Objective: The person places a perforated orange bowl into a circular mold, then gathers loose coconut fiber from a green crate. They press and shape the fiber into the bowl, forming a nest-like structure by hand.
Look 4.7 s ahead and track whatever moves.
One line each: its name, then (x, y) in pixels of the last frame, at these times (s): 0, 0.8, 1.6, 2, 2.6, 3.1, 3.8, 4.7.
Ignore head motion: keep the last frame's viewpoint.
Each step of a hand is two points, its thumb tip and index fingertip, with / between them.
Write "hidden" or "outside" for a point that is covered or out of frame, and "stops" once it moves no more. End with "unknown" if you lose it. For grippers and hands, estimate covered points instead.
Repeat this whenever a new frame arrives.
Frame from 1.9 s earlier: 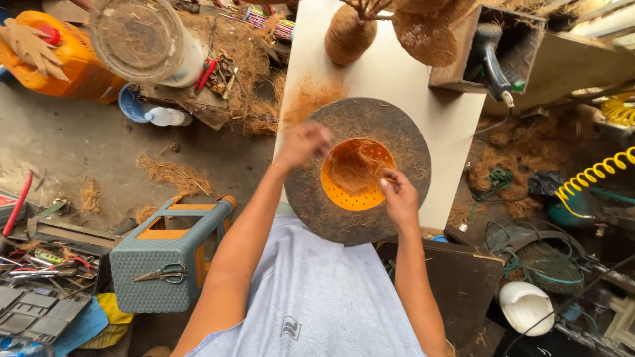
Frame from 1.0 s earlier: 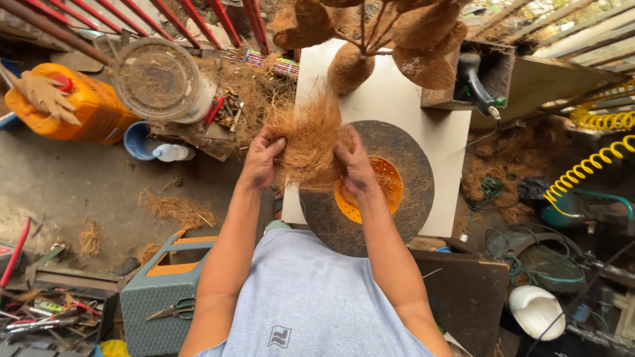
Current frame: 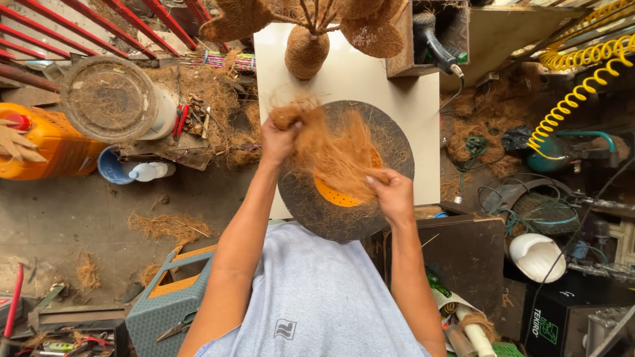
tuft of brown coconut fiber: (342, 161) (386, 187) (361, 169) (366, 167) (362, 166) (379, 161) (370, 163) (336, 157)
left hand: (303, 123)/(293, 111) (288, 114)/(270, 107) (319, 156)/(317, 158) (345, 169)/(335, 140) (341, 163)/(338, 159) (371, 171)/(372, 134) (363, 156)/(362, 158) (274, 159)/(275, 141)
right hand: (368, 179)/(372, 170) (410, 205)/(410, 193) (402, 163)/(405, 153) (400, 167)/(406, 160) (404, 169)/(407, 170) (417, 168)/(417, 169) (388, 164)/(392, 161) (411, 164)/(414, 157)

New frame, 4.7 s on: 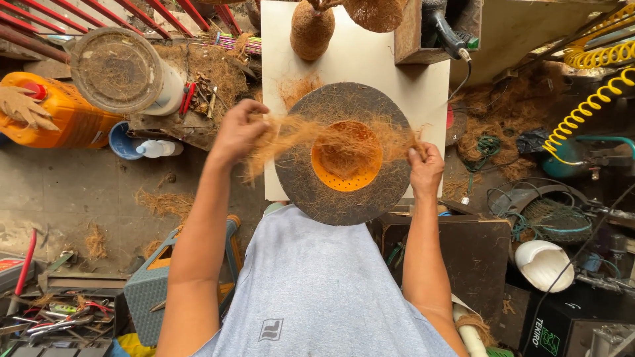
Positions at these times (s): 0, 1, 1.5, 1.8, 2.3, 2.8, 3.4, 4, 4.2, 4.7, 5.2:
tuft of brown coconut fiber: (332, 137) (330, 127) (346, 144) (350, 146) (358, 155) (357, 160) (366, 173) (358, 165) (348, 157) (344, 174) (348, 168)
left hand: (267, 132)/(269, 114) (334, 153)/(329, 138) (350, 168)/(341, 142) (340, 168)/(333, 146) (333, 166)/(323, 146) (352, 180)/(342, 149) (355, 192)/(347, 167) (336, 172)/(328, 163) (328, 164)/(316, 137) (332, 194)/(344, 169) (341, 184)/(352, 176)
right hand: (411, 150)/(415, 144) (345, 158)/(356, 141) (352, 162)/(354, 158) (374, 160)/(377, 154) (380, 162)/(386, 156) (374, 161)/(374, 161) (374, 186)/(377, 180) (388, 176)/(391, 169) (367, 174)/(364, 170) (364, 187)/(351, 177) (361, 182)/(358, 184)

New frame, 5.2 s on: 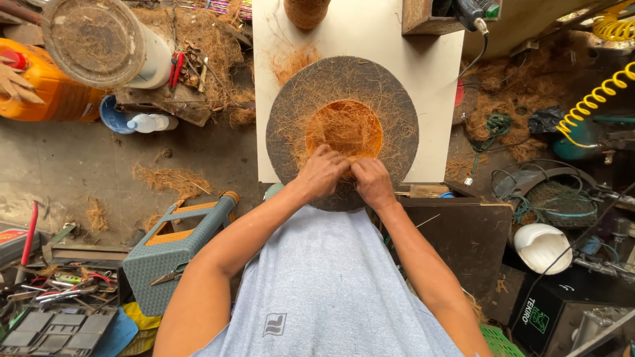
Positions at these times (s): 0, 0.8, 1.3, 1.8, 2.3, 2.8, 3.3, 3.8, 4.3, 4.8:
tuft of brown coconut fiber: (342, 154) (345, 155) (347, 146) (335, 144) (339, 145) (344, 141) (351, 134) (343, 140) (337, 135) (343, 140)
left hand: (335, 171)/(347, 163) (330, 164)/(327, 167) (339, 161)/(341, 158) (341, 190)/(336, 171) (348, 186)/(335, 171) (345, 143)/(347, 137) (358, 131)/(355, 133) (344, 143)/(346, 137) (327, 161)/(319, 163) (352, 115)/(349, 110)
right hand: (356, 168)/(353, 171) (368, 164)/(363, 167) (369, 142)/(362, 135) (339, 158)/(338, 154) (432, 129)/(438, 117) (358, 138)/(364, 135) (367, 126)/(369, 124) (355, 146)/(356, 145) (342, 156)/(344, 144) (361, 134)/(369, 118)

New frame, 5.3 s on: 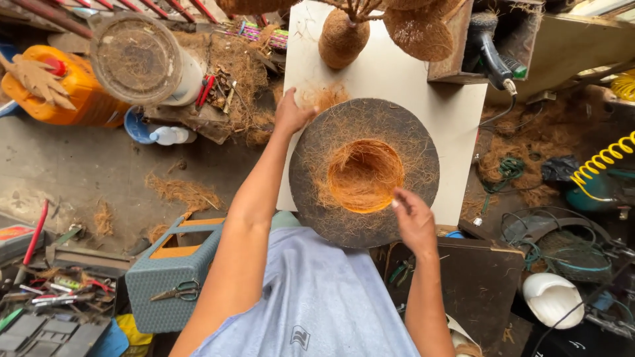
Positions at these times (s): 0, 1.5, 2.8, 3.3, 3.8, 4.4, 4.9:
clump of brown coconut fiber: (325, 98) (276, 121) (322, 92) stops
tuft of brown coconut fiber: hidden hidden (411, 203) (383, 174) (378, 180) (385, 185) (369, 200)
left hand: (318, 111)/(298, 89) (265, 104)/(268, 98) (313, 109)/(298, 110) (379, 187)/(373, 160) (369, 185)/(356, 159) (358, 179)/(344, 159) (356, 213)/(360, 209)
right hand: (396, 203)/(396, 188) (282, 144)/(286, 131) (423, 218)/(435, 208) (398, 187)/(402, 180) (385, 198)/(401, 182) (409, 191)/(422, 182) (387, 208)/(395, 197)

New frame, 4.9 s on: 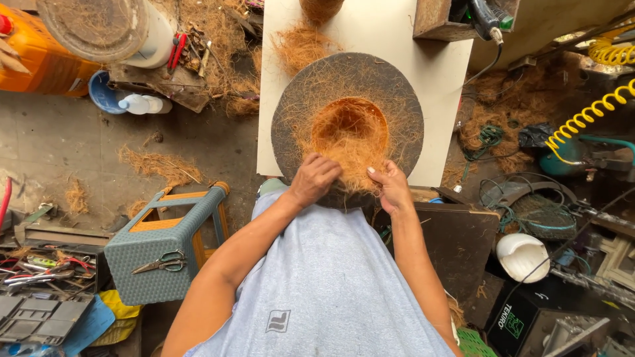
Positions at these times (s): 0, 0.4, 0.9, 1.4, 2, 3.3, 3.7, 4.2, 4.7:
tuft of brown coconut fiber: (353, 162) (358, 162) (379, 146) (371, 142) (371, 141) (361, 139) (365, 139) stops
left hand: (340, 174)/(344, 170) (344, 173)/(341, 176) (363, 174)/(360, 170) (378, 191)/(375, 155) (376, 179)/(372, 160) (337, 169)/(331, 169) (336, 160)/(340, 156) (338, 164)/(340, 164) (329, 155)/(332, 158)
right hand: (370, 169)/(379, 159) (377, 165)/(386, 158) (392, 151)/(408, 136) (391, 145)/(395, 140) (394, 145)/(397, 147) (349, 164)/(345, 160) (346, 172)/(344, 161) (350, 170)/(349, 167) (368, 161)/(369, 158)

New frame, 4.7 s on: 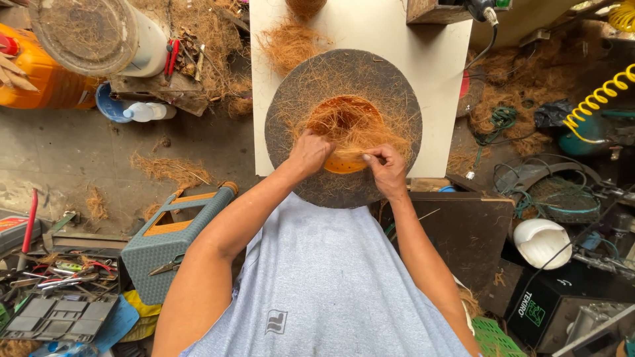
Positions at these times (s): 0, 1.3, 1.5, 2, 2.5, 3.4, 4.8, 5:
left hand: (324, 153)/(327, 155) (367, 153)/(363, 142) (377, 166)/(369, 151) (334, 115)/(325, 124) (349, 149)/(348, 137) (361, 175)/(374, 158) (379, 143)/(371, 132) (344, 116)/(353, 116)
right hand: (362, 157)/(363, 154) (380, 155)/(392, 147) (398, 152)/(408, 137) (353, 131)/(362, 129) (367, 148)/(367, 142) (394, 141)/(401, 139) (378, 116)/(389, 106) (359, 130)/(357, 124)

